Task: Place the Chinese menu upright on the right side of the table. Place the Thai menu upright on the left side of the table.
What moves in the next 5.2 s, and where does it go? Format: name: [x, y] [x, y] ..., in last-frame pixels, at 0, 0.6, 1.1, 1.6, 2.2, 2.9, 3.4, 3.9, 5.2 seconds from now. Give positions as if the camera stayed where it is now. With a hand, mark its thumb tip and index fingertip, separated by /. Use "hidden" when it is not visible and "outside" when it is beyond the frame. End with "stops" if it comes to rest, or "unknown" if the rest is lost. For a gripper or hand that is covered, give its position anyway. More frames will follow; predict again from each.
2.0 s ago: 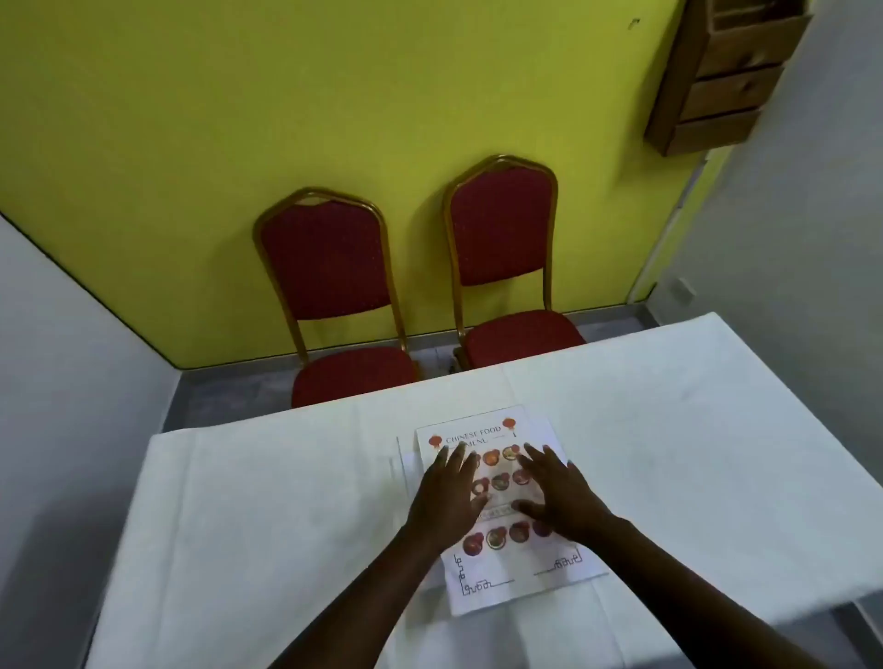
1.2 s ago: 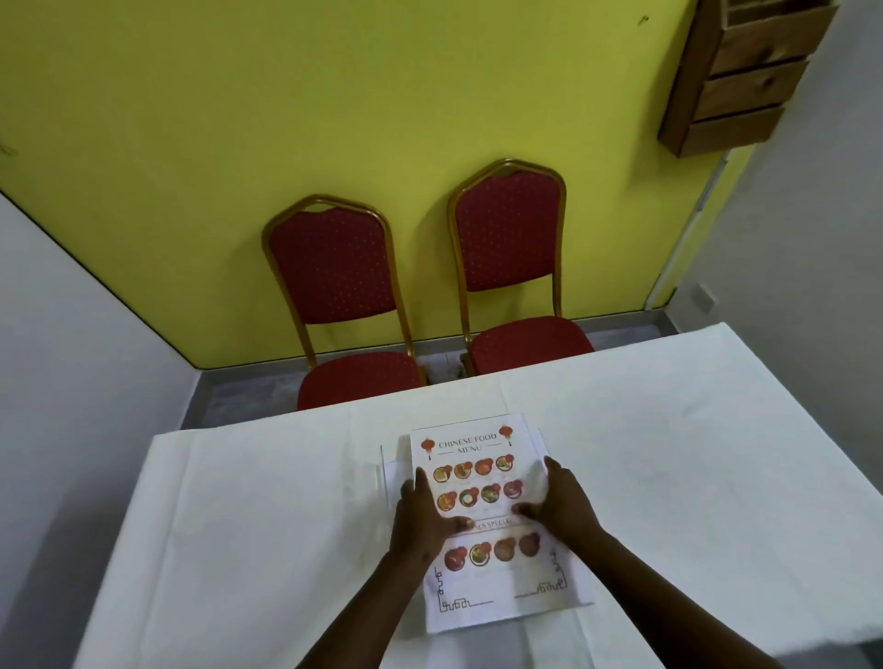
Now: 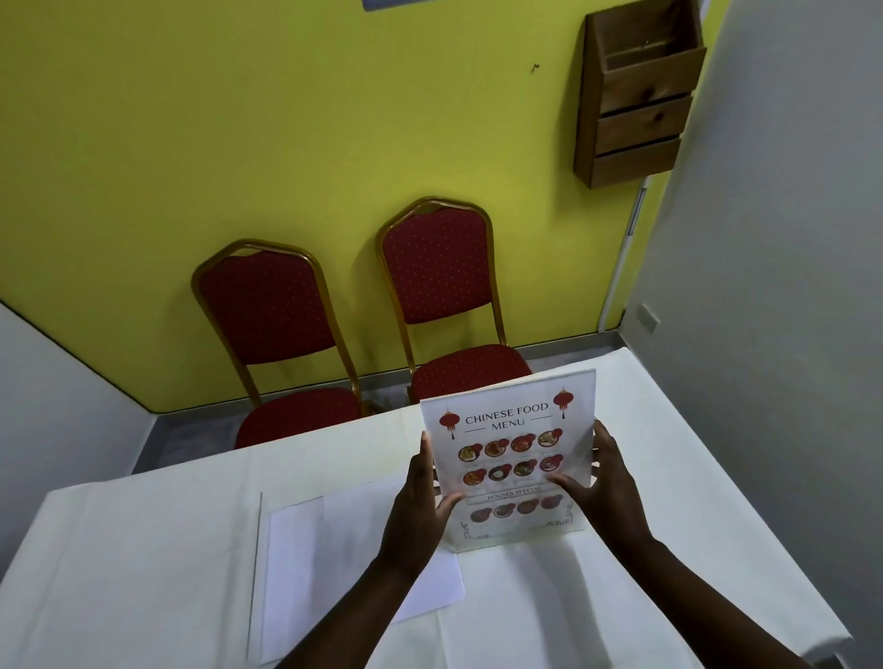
Thai food menu in clear stand: [350, 561] [350, 561] [350, 561] [350, 551] [327, 540] [262, 491] [277, 503] [267, 525] [278, 514]
left hand: [469, 491]/[438, 433] [426, 515]/[418, 477] [361, 522]/[360, 482] [354, 512]/[361, 485] [318, 636]/[340, 533] [229, 502]/[246, 478] [211, 524]/[201, 501] [225, 554]/[188, 511] [293, 560]/[274, 509]
right hand: [548, 478]/[584, 420] [495, 550]/[511, 496] [394, 642]/[395, 583] [395, 623]/[390, 577] [367, 601]/[367, 565] [348, 529]/[396, 464] [324, 513]/[375, 452] [309, 530]/[347, 470] [381, 552]/[424, 483]

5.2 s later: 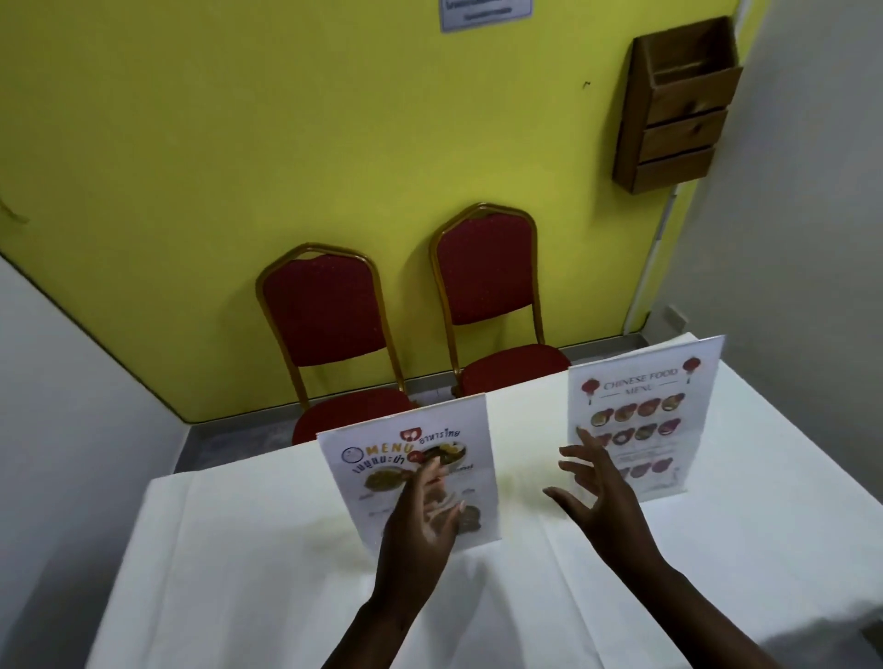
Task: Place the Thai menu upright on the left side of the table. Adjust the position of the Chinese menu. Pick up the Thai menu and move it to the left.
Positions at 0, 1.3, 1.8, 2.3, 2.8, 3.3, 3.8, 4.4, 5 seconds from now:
Chinese food menu in clear stand: [640, 426] [644, 385] [658, 325] [659, 327] [660, 326] [669, 321] stops
left hand: [460, 508]/[439, 462] [614, 383]/[585, 362] [635, 323]/[622, 307] [640, 331]/[617, 306] [640, 351]/[611, 315] [642, 409]/[626, 385] [511, 511]/[495, 483] [368, 519]/[336, 493] [386, 510]/[351, 485]
right hand: [543, 496]/[569, 437] [700, 371]/[710, 342] [709, 309]/[718, 288] [708, 318]/[719, 289] [708, 344]/[728, 313] [684, 412]/[695, 376] [573, 499]/[570, 450] [469, 490]/[479, 436] [471, 485]/[475, 449]

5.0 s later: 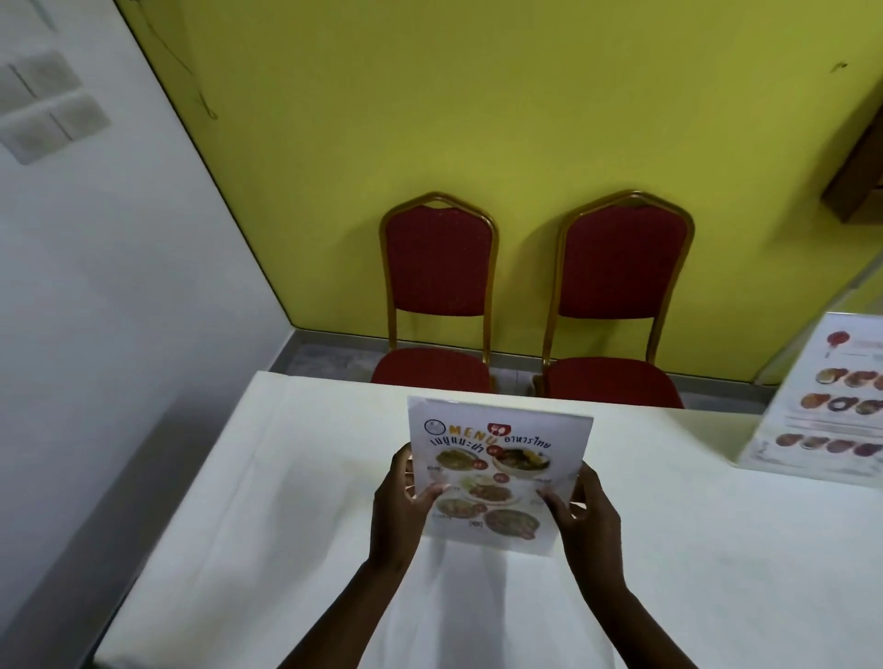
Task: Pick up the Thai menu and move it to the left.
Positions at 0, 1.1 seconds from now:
Thai food menu in clear stand: [493, 477] [281, 372]
left hand: [450, 486]/[424, 449] [241, 376]/[225, 351]
right hand: [542, 497]/[559, 464] [308, 372]/[315, 352]

